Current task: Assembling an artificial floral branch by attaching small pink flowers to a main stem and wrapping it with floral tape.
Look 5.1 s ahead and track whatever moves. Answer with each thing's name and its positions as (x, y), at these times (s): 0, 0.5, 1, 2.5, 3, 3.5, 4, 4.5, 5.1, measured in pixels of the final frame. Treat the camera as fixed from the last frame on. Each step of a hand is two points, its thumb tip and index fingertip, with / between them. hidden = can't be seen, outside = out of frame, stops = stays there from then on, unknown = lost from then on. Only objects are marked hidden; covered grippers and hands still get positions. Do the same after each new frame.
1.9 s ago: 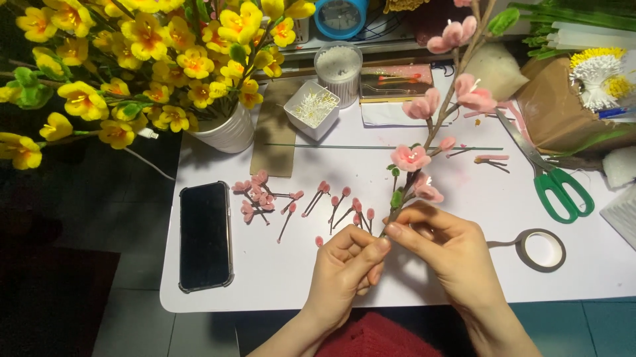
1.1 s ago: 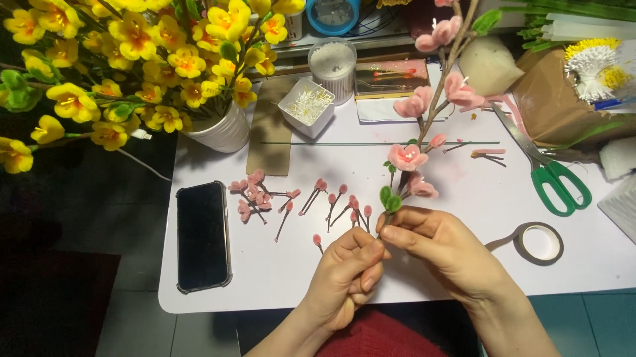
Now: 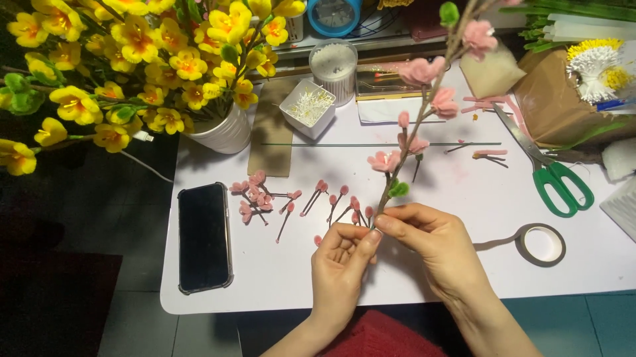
pink blossom branch: (412, 135) (416, 135) (430, 135) (453, 117) (440, 105) (412, 107) (398, 108) (399, 110) (395, 132)
left hand: (375, 236)/(372, 240) (385, 239)/(374, 235) (387, 237)/(394, 258) (402, 253)/(394, 226) (389, 232)/(379, 238) (380, 226)/(380, 235) (373, 220)/(381, 233) (368, 223)/(370, 209) (353, 252)/(359, 239)
right hand: (381, 225)/(384, 218) (386, 224)/(383, 218) (395, 236)/(392, 231) (403, 223)/(407, 231) (389, 218)/(391, 214) (387, 219)/(384, 217) (384, 218)/(377, 213) (381, 221)/(378, 224) (376, 205)/(404, 215)

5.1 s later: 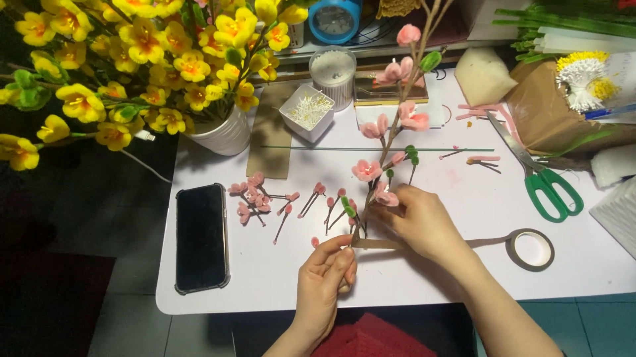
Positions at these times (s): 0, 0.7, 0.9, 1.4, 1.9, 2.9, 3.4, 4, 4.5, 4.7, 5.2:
pink blossom branch: (392, 137) (392, 126) (394, 123) (415, 126) (425, 120) (421, 126) (441, 128) (423, 131) (424, 139) (424, 138) (413, 137)
pink bud on stem: hidden hidden hidden hidden hidden hidden hidden (443, 174) (410, 199) (409, 198) (426, 211)
left hand: (349, 253)/(355, 241) (348, 251)/(354, 238) (348, 248)/(354, 235) (352, 253)/(357, 239) (356, 254)/(357, 240) (354, 252)/(361, 238) (359, 257)/(370, 244) (369, 241)/(375, 228) (373, 240)/(378, 226) (372, 239)/(378, 227) (368, 236)/(380, 232)
right hand: (373, 208)/(399, 218) (368, 193)/(368, 187) (384, 190)/(385, 179) (475, 142)/(467, 129) (498, 63)/(473, 65) (463, 64)/(464, 65) (478, 64)/(486, 75) (454, 178)/(450, 162) (403, 210)/(409, 200) (403, 211)/(409, 200) (419, 220)/(425, 209)

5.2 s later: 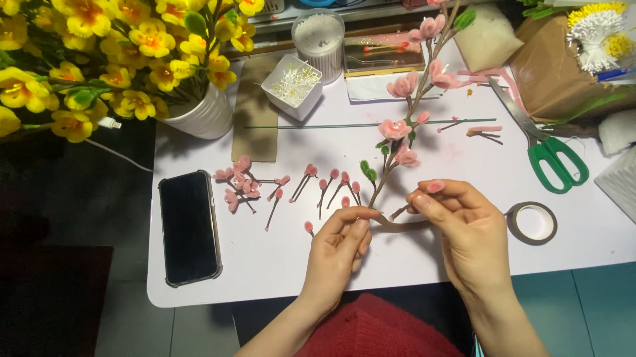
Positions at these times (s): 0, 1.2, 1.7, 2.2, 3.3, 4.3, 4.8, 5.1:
pink blossom branch: (412, 109) (416, 117) (461, 128) (454, 122) (454, 114) (447, 117) (456, 118) (467, 118)
pink bud on stem: (427, 191) (410, 213) (418, 201) (418, 196) (410, 189) (406, 192) (406, 199) (417, 201)
left hand: (365, 221)/(378, 216) (390, 240)/(394, 238) (374, 234)/(368, 235) (379, 235)/(385, 220) (379, 226)/(385, 217) (374, 226)/(378, 224) (380, 233)/(387, 236) (386, 235)/(395, 243)
right hand: (419, 202)/(426, 189) (396, 226)/(393, 226) (423, 196)/(434, 194) (398, 204)/(407, 210) (392, 196)/(398, 212) (386, 219)/(390, 225) (394, 231)/(390, 224) (400, 233)/(394, 226)

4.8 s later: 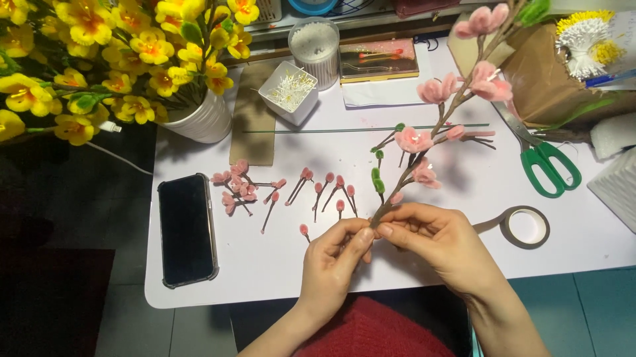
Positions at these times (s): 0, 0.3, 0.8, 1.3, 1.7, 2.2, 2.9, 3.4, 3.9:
pink blossom branch: (442, 121) (452, 121) (478, 118) (498, 128) (446, 92) (421, 89) (432, 99) (424, 100) (424, 95)
pink bud on stem: (395, 200) (405, 202) (428, 193) (421, 200) (382, 184) (366, 183) (380, 188) (390, 192) (391, 193)
left hand: (368, 233)/(376, 236) (374, 235)/(383, 244) (393, 228)/(390, 218) (386, 233)/(388, 240) (369, 232)/(362, 229) (356, 230)/(353, 236) (369, 238)/(373, 248) (365, 235)/(372, 244) (366, 233)/(373, 246)
right hand: (383, 231)/(379, 225) (389, 234)/(384, 227) (406, 221)/(399, 214) (403, 237)/(396, 227) (374, 218)/(375, 213) (362, 218)/(359, 215) (377, 229)/(372, 233) stops

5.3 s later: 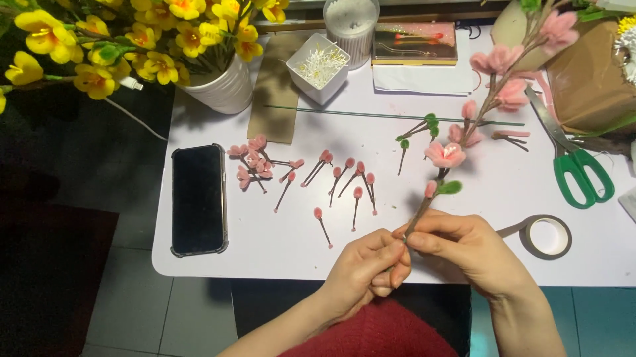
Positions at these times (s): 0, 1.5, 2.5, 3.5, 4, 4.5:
pink blossom branch: (475, 124) (489, 105) (489, 103) (484, 109) (479, 115) (481, 105)
pink bud on stem: (429, 191) (430, 169) (439, 183) (440, 199) (437, 206) (434, 201)
pink bud on stem: (361, 171) (361, 171) (361, 171) (361, 171) (361, 170) (388, 176)
left hand: (402, 245)/(403, 263) (400, 218)/(399, 218) (412, 227)/(402, 231) (403, 232)/(392, 238) (399, 240)/(385, 244) (399, 235)/(383, 239)
right hand: (411, 240)/(400, 241) (410, 219)/(406, 219) (429, 220)/(426, 195) (426, 204)/(410, 192) (355, 174)/(372, 178) (417, 195)/(416, 169)

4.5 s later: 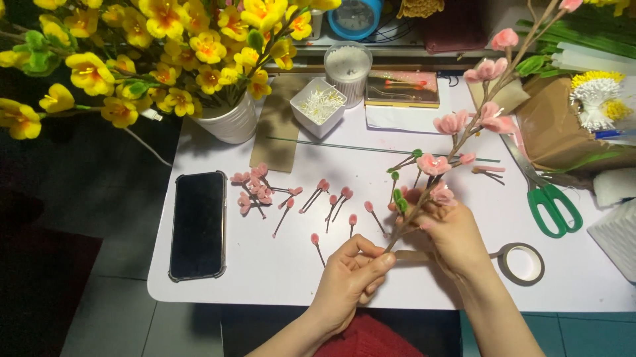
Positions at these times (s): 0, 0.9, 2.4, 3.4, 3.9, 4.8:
pink blossom branch: (459, 144) (468, 151) (444, 149) (459, 147) (472, 152) (483, 148)
pink bud on stem: (422, 226) hidden (397, 191) (402, 192) (411, 196) hidden
pink bud on stem: (380, 204) (434, 217) (428, 225) (410, 219) stops
left hand: (392, 258)/(377, 262) (392, 253)/(397, 254) (384, 244)/(388, 237) (386, 243)/(388, 241) (388, 244)/(391, 250) (391, 247)/(397, 257)
right hand: (407, 222)/(406, 198) (426, 230)/(429, 218) (418, 228)/(426, 229) (396, 237)/(397, 237) (399, 240)/(402, 236) (403, 252)/(399, 242)

